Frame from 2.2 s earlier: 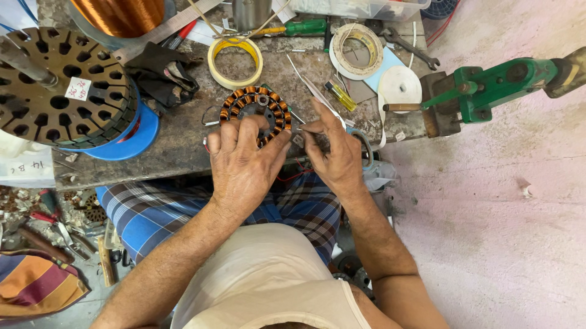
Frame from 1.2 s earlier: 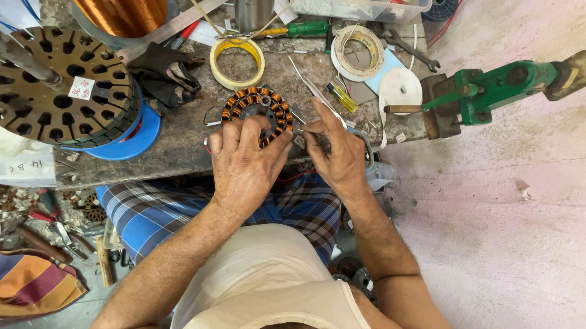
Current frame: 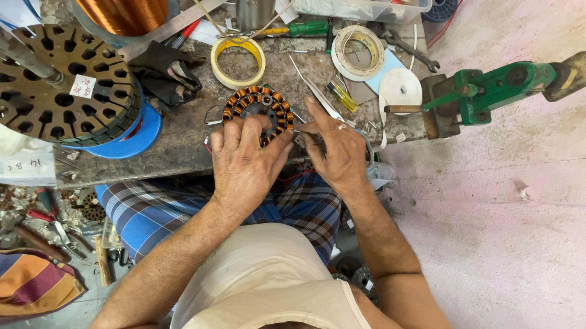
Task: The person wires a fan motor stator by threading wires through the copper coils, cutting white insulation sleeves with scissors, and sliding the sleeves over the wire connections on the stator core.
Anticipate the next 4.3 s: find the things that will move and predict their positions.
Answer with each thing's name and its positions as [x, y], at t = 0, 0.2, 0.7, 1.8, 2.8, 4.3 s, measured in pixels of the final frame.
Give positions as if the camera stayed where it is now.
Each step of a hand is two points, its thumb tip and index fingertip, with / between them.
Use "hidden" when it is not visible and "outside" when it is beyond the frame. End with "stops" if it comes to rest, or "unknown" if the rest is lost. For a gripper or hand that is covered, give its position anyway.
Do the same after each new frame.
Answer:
left hand: [288, 149]/[288, 132] [286, 148]/[280, 129] [287, 137]/[285, 129] [290, 134]/[280, 128] [288, 139]/[281, 128] [284, 165]/[283, 131]
right hand: [303, 134]/[311, 101] [298, 135]/[310, 102] [294, 132]/[305, 107] [295, 141]/[297, 128] [295, 138]/[297, 130] [313, 128]/[327, 101]

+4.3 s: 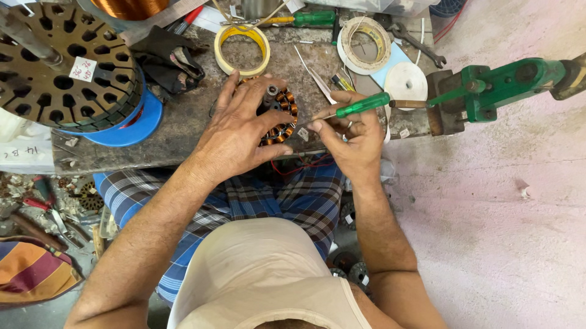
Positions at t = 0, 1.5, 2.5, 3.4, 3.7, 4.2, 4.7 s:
copper-wound fan stator: [265, 113] [260, 113] [253, 113] [263, 118] stops
small green-handled screwdriver: [353, 109] [310, 118] [321, 78] stops
left hand: [288, 158]/[288, 124] [284, 157]/[281, 125] [248, 108]/[246, 82] [274, 122]/[264, 90] [258, 146]/[245, 133] [272, 154]/[260, 142] [264, 146]/[259, 140]
right hand: [319, 122]/[334, 94] [295, 129]/[302, 112] [337, 96]/[336, 90] [300, 135]/[300, 124] [283, 136]/[274, 123] [275, 132]/[275, 120] [279, 135]/[283, 128]

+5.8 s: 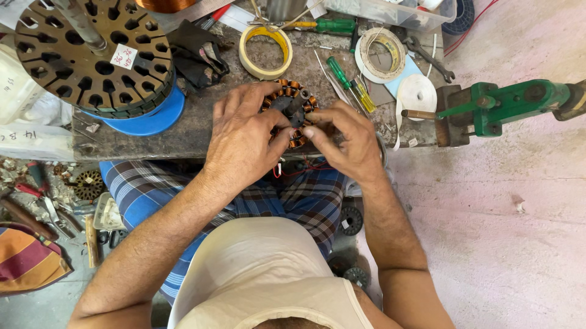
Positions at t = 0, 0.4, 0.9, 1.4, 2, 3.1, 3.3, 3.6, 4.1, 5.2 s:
left hand: [287, 136]/[281, 130] [288, 132]/[279, 124] [266, 111]/[264, 108] [286, 117]/[271, 107] [292, 107]/[281, 95] [309, 116]/[295, 102] [307, 113]/[293, 104] [300, 109]/[290, 102] [299, 112]/[291, 101] [243, 142]/[254, 111]
right hand: [309, 131]/[314, 122] [303, 128]/[309, 126] [302, 126]/[305, 123] [312, 126]/[314, 117] [291, 134]/[302, 124] [300, 132]/[294, 127] [301, 133]/[295, 129] [298, 130]/[295, 127] [296, 130]/[300, 127] [304, 159]/[322, 126]

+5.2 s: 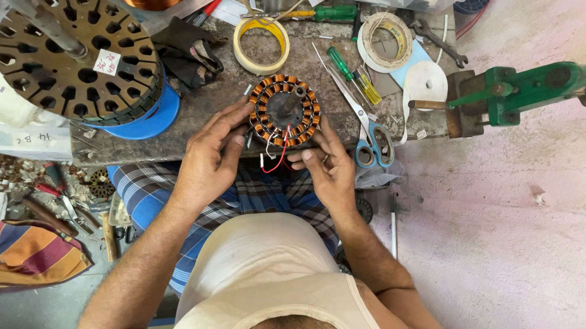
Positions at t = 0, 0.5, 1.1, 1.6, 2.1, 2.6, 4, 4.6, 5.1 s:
red lead wire: [282, 155] [282, 155] [288, 148] [274, 136] [282, 143] [289, 143] [308, 128] [283, 133] [295, 140]
white lead wire: [269, 143] [269, 143] [274, 148] [260, 114] [259, 105] hidden hidden hidden hidden
short white insulation sleeve: [262, 161] [262, 161] [267, 156] [243, 127] [256, 164] stops
left hand: [241, 138]/[250, 105] [260, 168]/[253, 157] [278, 172]/[276, 162] [249, 130]/[250, 118] [241, 115]/[237, 103] [271, 131]/[270, 116] [270, 127]/[267, 116] stops
right hand: [306, 152]/[325, 117] [295, 153]/[302, 147] [291, 164]/[289, 158] [289, 144]/[290, 131] [284, 133]/[288, 128] [284, 127]/[295, 126] [286, 121]/[293, 124] [287, 126]/[290, 112] [279, 130]/[287, 119]

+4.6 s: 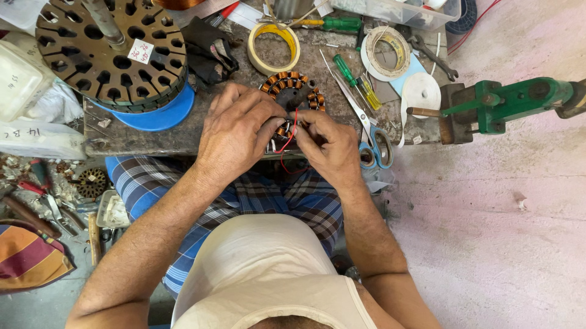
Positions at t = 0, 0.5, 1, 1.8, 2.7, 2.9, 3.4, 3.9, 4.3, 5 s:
red lead wire: [293, 134] [305, 140] [299, 146] [299, 146] [296, 145] [299, 147] [298, 146] [314, 143] [320, 140] [311, 142]
white lead wire: hidden hidden [270, 121] [271, 145] [266, 149] [257, 149] [257, 149] [271, 136] stops
short white insulation sleeve: [273, 145] [273, 145] [273, 145] [273, 145] [273, 145] [273, 145] [289, 156] [297, 169] [308, 170] [305, 165]
left hand: [282, 124]/[278, 115] [282, 125]/[278, 116] [281, 131]/[275, 109] [255, 160]/[249, 134] [253, 172]/[252, 161] [248, 171]/[245, 160] [247, 174]/[238, 158] [281, 182]/[281, 162] [283, 177]/[285, 167] [278, 174]/[279, 165]
right hand: [295, 128]/[298, 116] [287, 133]/[296, 122] [315, 136]/[319, 127] [296, 170]/[299, 161] [292, 171]/[294, 158] [293, 168]/[295, 159] [273, 171]/[279, 153] [300, 172]/[295, 164] [304, 172]/[300, 161] [288, 170]/[287, 161]

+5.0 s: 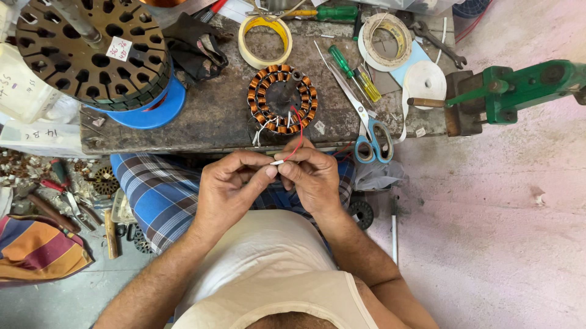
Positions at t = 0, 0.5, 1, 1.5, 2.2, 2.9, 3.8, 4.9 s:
short white insulation sleeve: [277, 163] [279, 168] [284, 171] [290, 170] [305, 107] [303, 113] [300, 115] [299, 116]
left hand: [273, 172]/[273, 162] [274, 177]/[275, 170] [281, 180]/[278, 175] [285, 186]/[282, 179] [297, 166]/[283, 144] [297, 125]/[292, 118] stops
right hand: [284, 166]/[282, 158] [286, 170]/[286, 165] [294, 170]/[293, 162] [296, 162]/[293, 160] [315, 113]/[309, 100] [311, 117]/[308, 107] [305, 124]/[304, 110] [306, 121]/[307, 111]

